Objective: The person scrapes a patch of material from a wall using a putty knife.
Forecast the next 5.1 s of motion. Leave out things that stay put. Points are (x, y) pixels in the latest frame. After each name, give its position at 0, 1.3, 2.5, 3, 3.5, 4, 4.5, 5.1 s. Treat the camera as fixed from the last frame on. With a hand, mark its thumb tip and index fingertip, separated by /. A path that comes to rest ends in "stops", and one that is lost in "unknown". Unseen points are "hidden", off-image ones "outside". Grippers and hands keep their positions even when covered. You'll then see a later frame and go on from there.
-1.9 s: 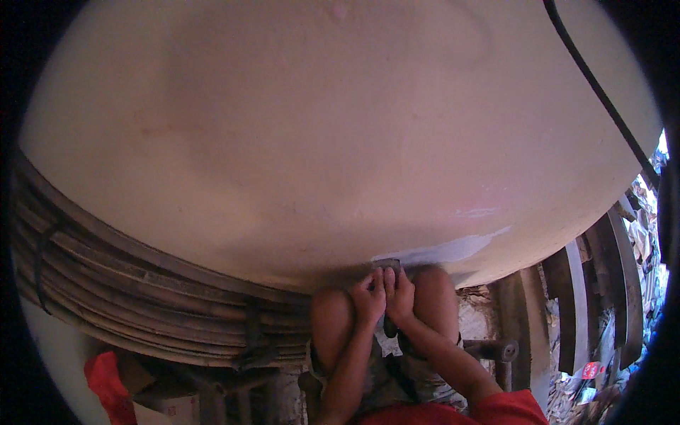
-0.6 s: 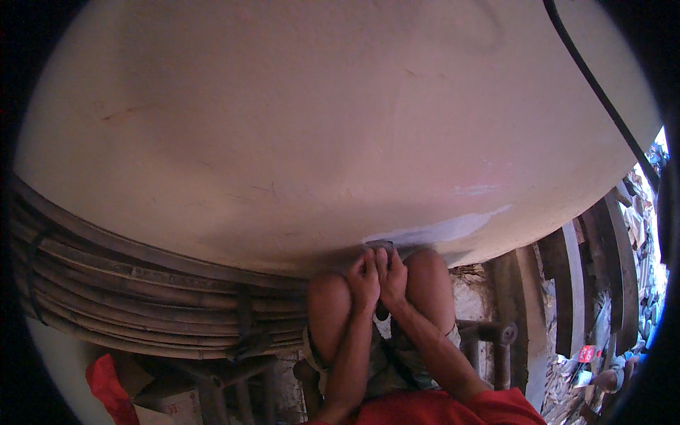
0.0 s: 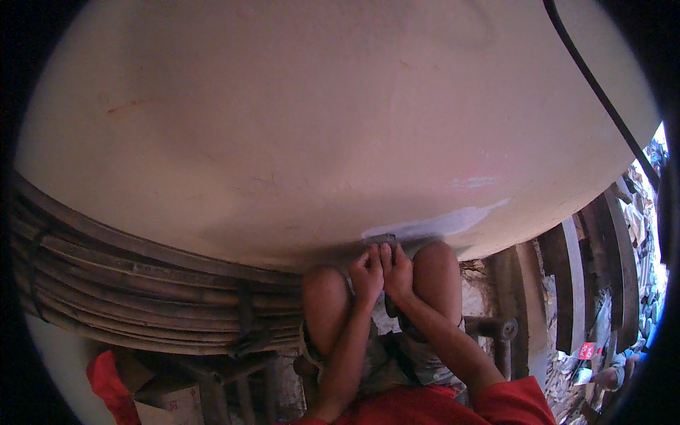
left hand: (376, 247)/(379, 252) (368, 243)/(375, 247) (371, 242)/(376, 249) (368, 242)/(371, 246) (366, 239)/(369, 241) (376, 244)/(377, 246) stops

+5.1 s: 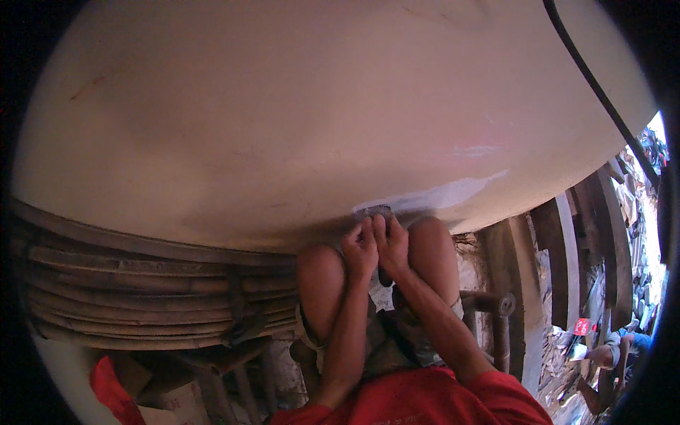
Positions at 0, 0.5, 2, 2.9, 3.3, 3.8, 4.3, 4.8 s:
putty knife with dark handle: (380, 244) (378, 247) (382, 246) (391, 251) (395, 249) (399, 245) (383, 235) hidden
left hand: (369, 220)/(373, 224) (367, 219)/(370, 223) (371, 216)/(371, 223) (377, 224)/(379, 227) (379, 224)/(380, 229) (381, 225)/(385, 231) (368, 227)/(372, 224) unknown
right hand: (376, 218)/(378, 221) (375, 219)/(376, 220) (377, 218)/(381, 218) (384, 224)/(386, 226) (384, 226)/(391, 229) (386, 228)/(390, 224) (373, 234)/(371, 221) (400, 247)/(398, 228)

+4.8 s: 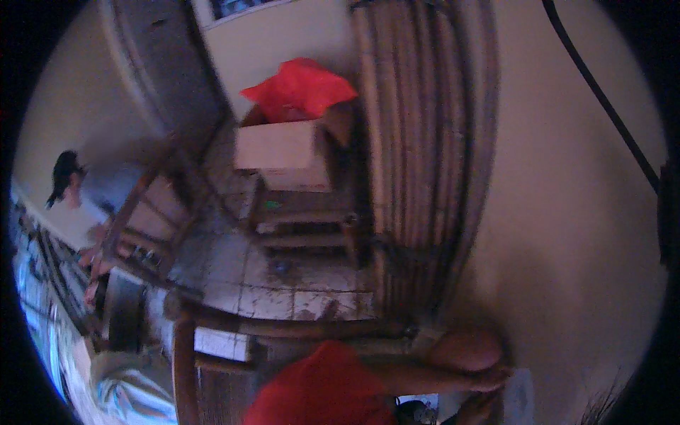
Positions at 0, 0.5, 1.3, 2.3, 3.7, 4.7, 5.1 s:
putty knife with dark handle: hidden hidden hidden (490, 403) (481, 411) (492, 366) (491, 365)
right hand: (487, 387)/(503, 383) (470, 348)/(485, 340) (459, 344)/(474, 338) (474, 418)/(485, 419) (471, 423)/(484, 421) (481, 380)/(494, 378) (482, 378)/(496, 375)

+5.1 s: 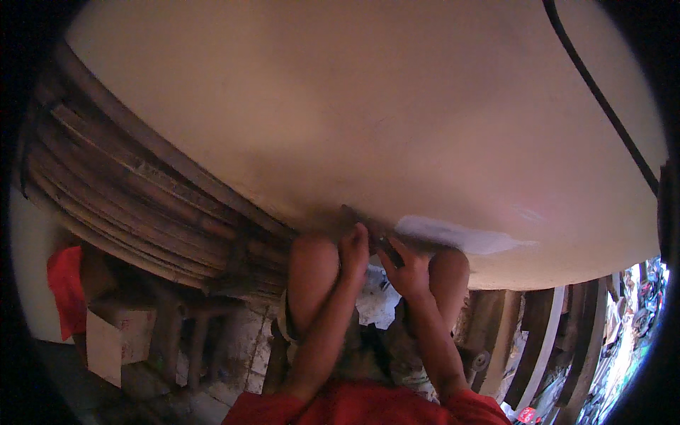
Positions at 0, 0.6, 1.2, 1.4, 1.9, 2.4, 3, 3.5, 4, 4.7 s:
putty knife with dark handle: (377, 236) (435, 271) (417, 273) (417, 273) (407, 265) (413, 260) (406, 268) (419, 282) (422, 266) (395, 274)
left hand: (363, 223)/(377, 230) (415, 239)/(424, 250) (414, 250)/(419, 258) (416, 249)/(421, 260) (412, 246)/(412, 257) (416, 247)/(418, 253) (413, 246)/(415, 251) (416, 284)/(422, 271) (404, 245)/(389, 255) (401, 242)/(386, 251)
right hand: (385, 253)/(391, 236) (440, 285)/(454, 272) (416, 295)/(424, 283) (413, 296)/(416, 289) (395, 276)/(399, 278) (405, 275)/(407, 276) (399, 288)/(402, 279) (403, 294)/(411, 290) (390, 306)/(401, 301) (375, 318)/(380, 309)

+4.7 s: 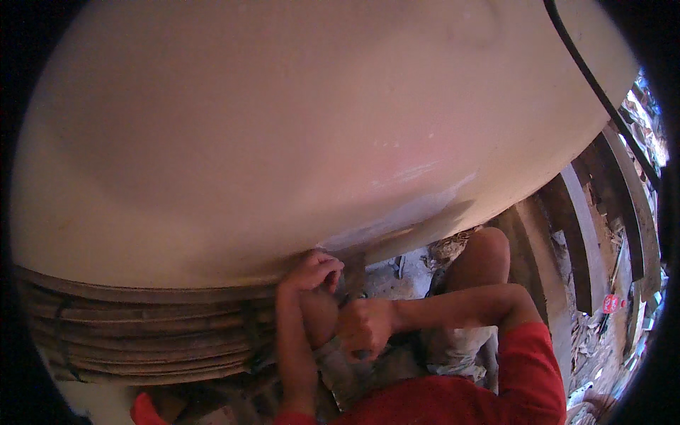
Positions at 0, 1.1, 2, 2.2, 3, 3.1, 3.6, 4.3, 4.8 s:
putty knife with dark handle: (356, 294) (332, 292) (348, 306) (369, 346) hidden hidden hidden hidden (408, 355)
left hand: (345, 262)/(337, 278) (316, 249)/(314, 261) (313, 247)/(313, 263) (317, 259)/(310, 264) (316, 305)/(310, 306) (314, 312)/(310, 313) (310, 327)/(306, 325) (328, 324)/(320, 322) (365, 315)/(349, 311)
right hand: (358, 345)/(357, 335) (336, 344)/(324, 331) (347, 357)/(344, 352) (367, 360)/(362, 359) (329, 376)/(328, 371) (325, 377)/(324, 372) (316, 379)/(317, 373) (335, 375)/(340, 365) (394, 376)/(403, 364)

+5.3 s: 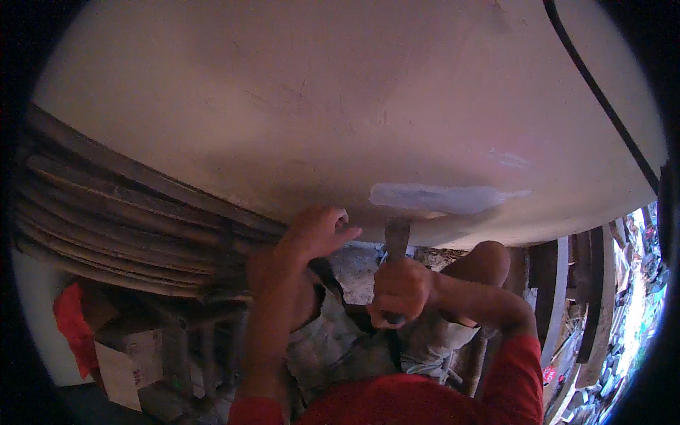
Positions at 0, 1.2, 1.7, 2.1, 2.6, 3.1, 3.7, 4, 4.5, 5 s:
putty knife with dark handle: (396, 260) (346, 237) (347, 212) (340, 213) (338, 212) (337, 224) (345, 213) (355, 207) (358, 215) (382, 217)
left hand: (358, 230)/(340, 225) (324, 212)/(310, 205) (322, 211)/(314, 203) (321, 205)/(314, 198) stops
right hand: (376, 303)/(388, 297) (333, 285)/(333, 279) (325, 259)/(329, 252) (324, 259)/(326, 253) (327, 267)/(323, 261) (330, 276)/(325, 268) (333, 269)/(325, 262) (337, 262)/(334, 253) (336, 259)/(343, 254) (362, 265)/(359, 258)

